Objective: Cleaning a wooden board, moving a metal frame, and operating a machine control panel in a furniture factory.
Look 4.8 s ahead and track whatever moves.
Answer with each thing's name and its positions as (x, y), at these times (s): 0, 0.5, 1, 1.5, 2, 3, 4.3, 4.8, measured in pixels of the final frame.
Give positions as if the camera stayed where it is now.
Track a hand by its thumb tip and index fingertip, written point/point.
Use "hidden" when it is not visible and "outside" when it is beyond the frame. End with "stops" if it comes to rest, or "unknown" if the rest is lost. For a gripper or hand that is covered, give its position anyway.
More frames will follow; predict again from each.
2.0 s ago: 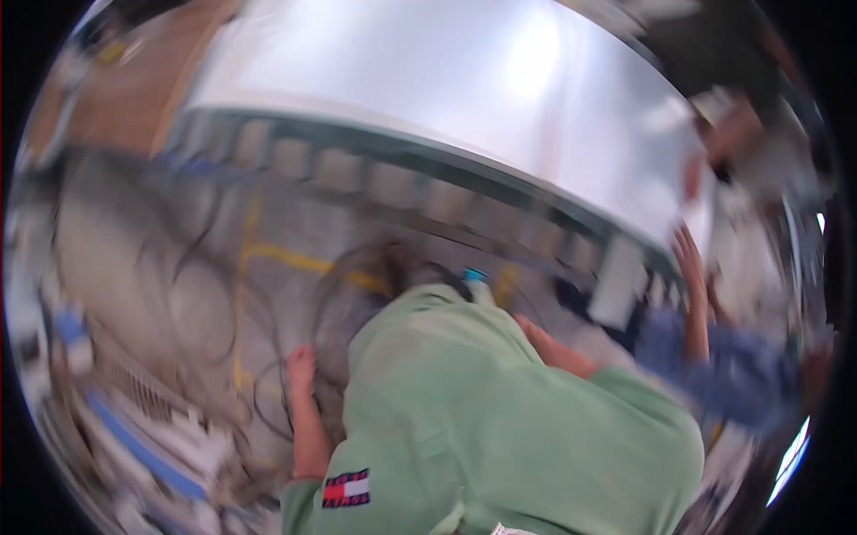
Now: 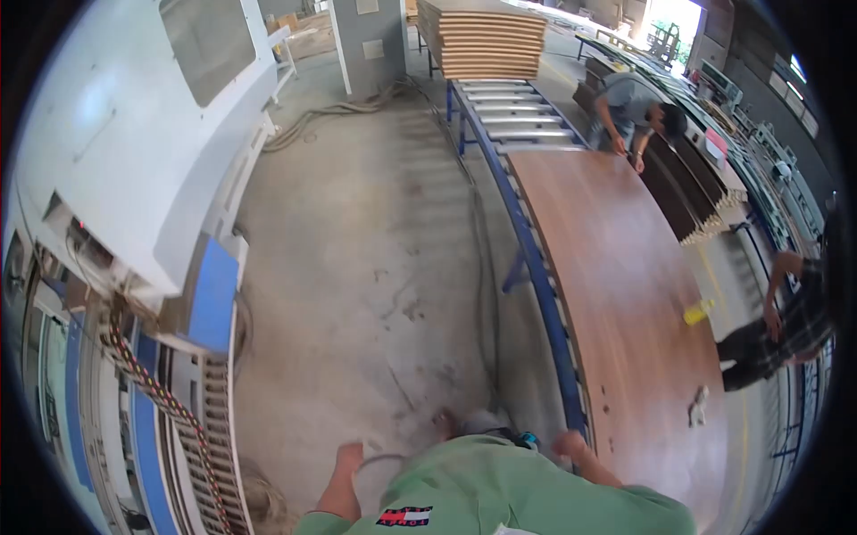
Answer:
left hand: (359, 457)/(356, 454) (317, 296)/(315, 300) (299, 161)/(299, 167) (312, 138)/(312, 144) (277, 91)/(278, 95) (270, 76)/(271, 78) (350, 34)/(349, 35) (364, 39)/(363, 40)
right hand: (552, 450)/(556, 446) (473, 249)/(474, 248) (422, 171)/(423, 173) (373, 83)/(372, 85) (343, 84)/(344, 86) (313, 56)/(313, 57) (338, 17)/(339, 16) (340, 20)/(337, 17)

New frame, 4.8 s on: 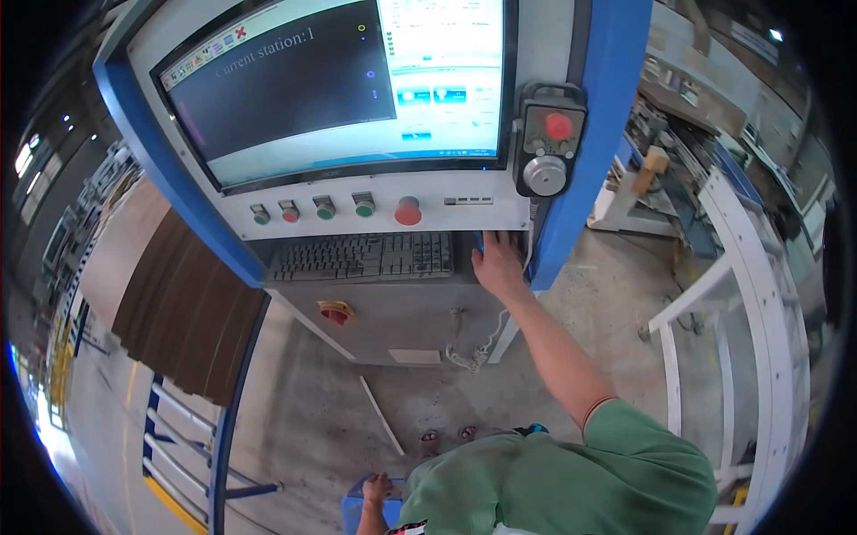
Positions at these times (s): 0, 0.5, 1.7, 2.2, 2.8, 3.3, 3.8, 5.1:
left hand: (383, 473)/(388, 476) (335, 466)/(339, 468) (339, 456)/(341, 457) (341, 457)/(344, 460) (339, 454)/(342, 451) (337, 444)/(343, 446) (343, 450)/(345, 446) (519, 381)/(513, 386)
right hand: (481, 251)/(490, 219) (483, 242)/(489, 224) (484, 244)/(486, 223) (482, 246)/(485, 223) (486, 248)/(493, 229) (477, 244)/(484, 220) (477, 256)/(486, 227) (634, 430)/(633, 430)

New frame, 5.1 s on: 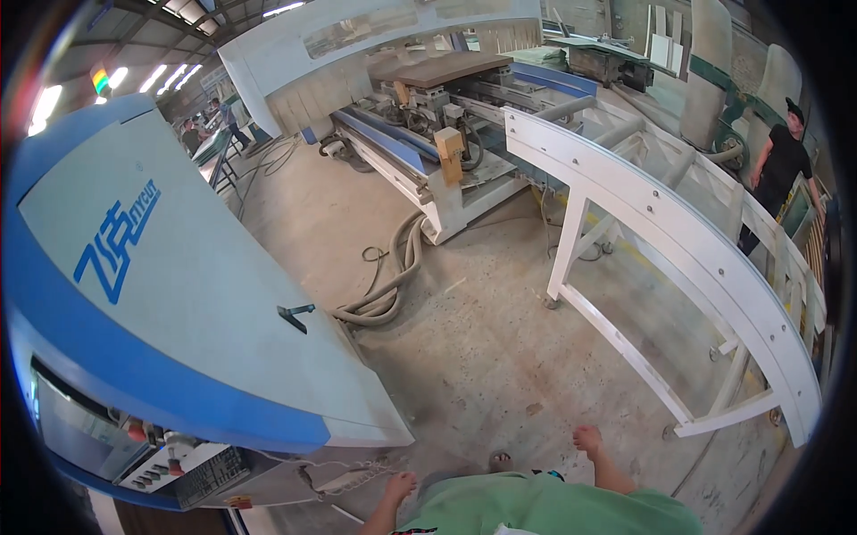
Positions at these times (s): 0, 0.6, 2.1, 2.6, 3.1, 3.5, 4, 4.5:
teal and black tape measure: (553, 475) hidden (535, 368) hidden hidden hidden hidden hidden
left hand: (414, 474)/(415, 477) (417, 411)/(419, 419) (484, 255)/(481, 260) (541, 292)/(539, 291) (628, 410)/(621, 409) (737, 473)/(738, 471) unknown
right hand: (574, 434)/(574, 435) (553, 395)/(552, 396) (552, 340)/(547, 353) (521, 405)/(515, 412) (531, 488)/(523, 483) outside outside unknown

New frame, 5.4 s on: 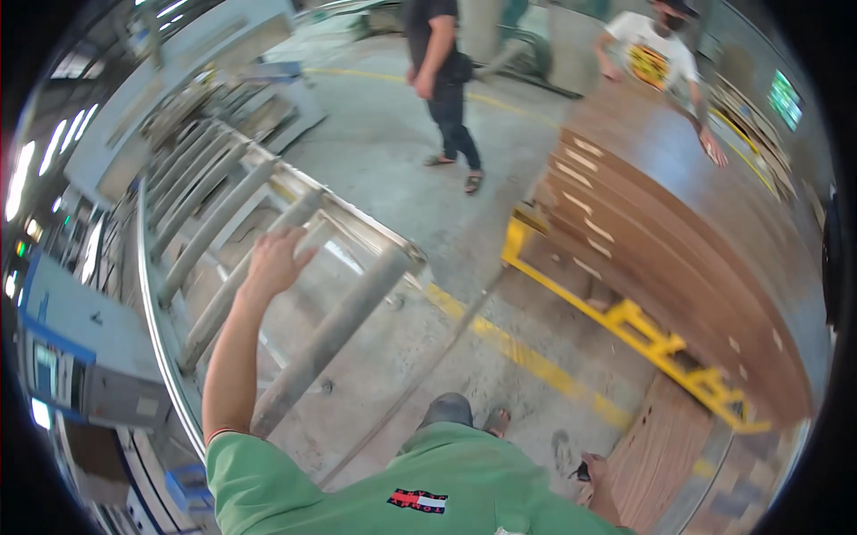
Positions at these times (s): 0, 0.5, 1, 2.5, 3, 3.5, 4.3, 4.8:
teal and black tape measure: (583, 472) (583, 316) hidden (422, 128) (389, 101) (366, 89) (337, 75) (333, 72)
left hand: (313, 250)/(302, 233) (341, 201)/(329, 188) (329, 160)/(314, 155) (323, 179)/(325, 184) (308, 132)/(310, 137) (293, 116)/(294, 121) (283, 87)/(285, 90) (274, 12)/(277, 14)
right hand: (585, 454)/(584, 458) (574, 305)/(576, 309) unknown

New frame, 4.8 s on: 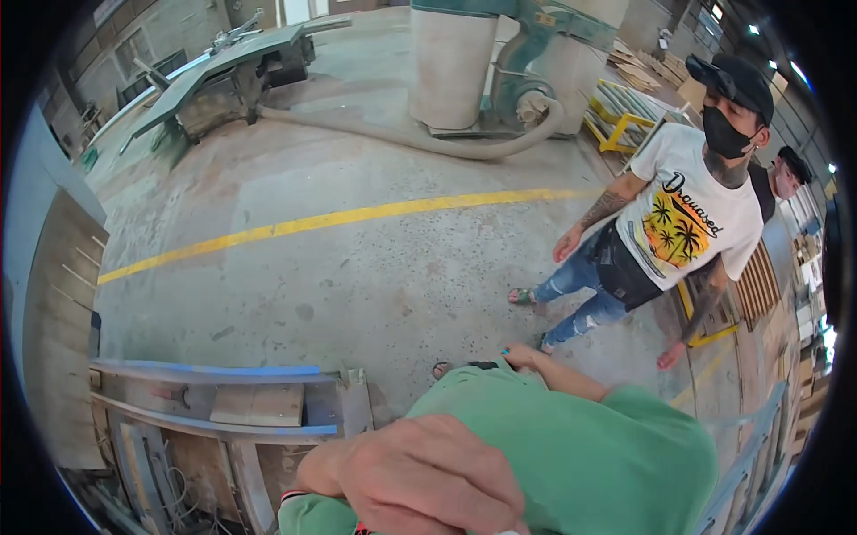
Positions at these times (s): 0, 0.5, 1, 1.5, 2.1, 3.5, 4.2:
teal and black tape measure: (506, 353) (527, 363) hidden hidden hidden (380, 353) (394, 349)
left hand: outside/(516, 520) (568, 481)/(550, 457) (297, 96)/(300, 66) unknown
right hand: (501, 358)/(507, 363) (513, 355)/(524, 364) (533, 383)/(536, 388) (472, 373)/(474, 367) (464, 350)/(468, 342) (370, 366)/(377, 357) (384, 361)/(391, 352)

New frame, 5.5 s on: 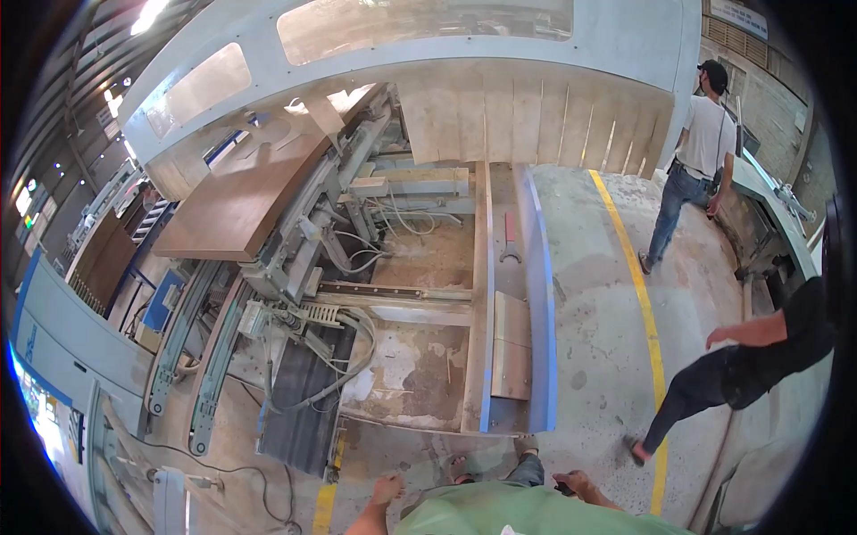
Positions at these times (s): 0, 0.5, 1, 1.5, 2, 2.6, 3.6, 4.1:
teal and black tape measure: (564, 487) (559, 481) (564, 485) (575, 436) (568, 399) stops
left hand: (400, 478)/(402, 480) (396, 479)/(398, 482) (401, 477)/(403, 480) (406, 427)/(411, 434) (385, 380)/(412, 387) (249, 203)/(258, 194) (245, 225)/(244, 219) (244, 225)/(243, 220)
right hand: (554, 477)/(559, 484) (550, 471)/(555, 478) (555, 475)/(560, 481) (568, 427)/(577, 423) (555, 403)/(568, 391) (562, 411)/(572, 405) stops

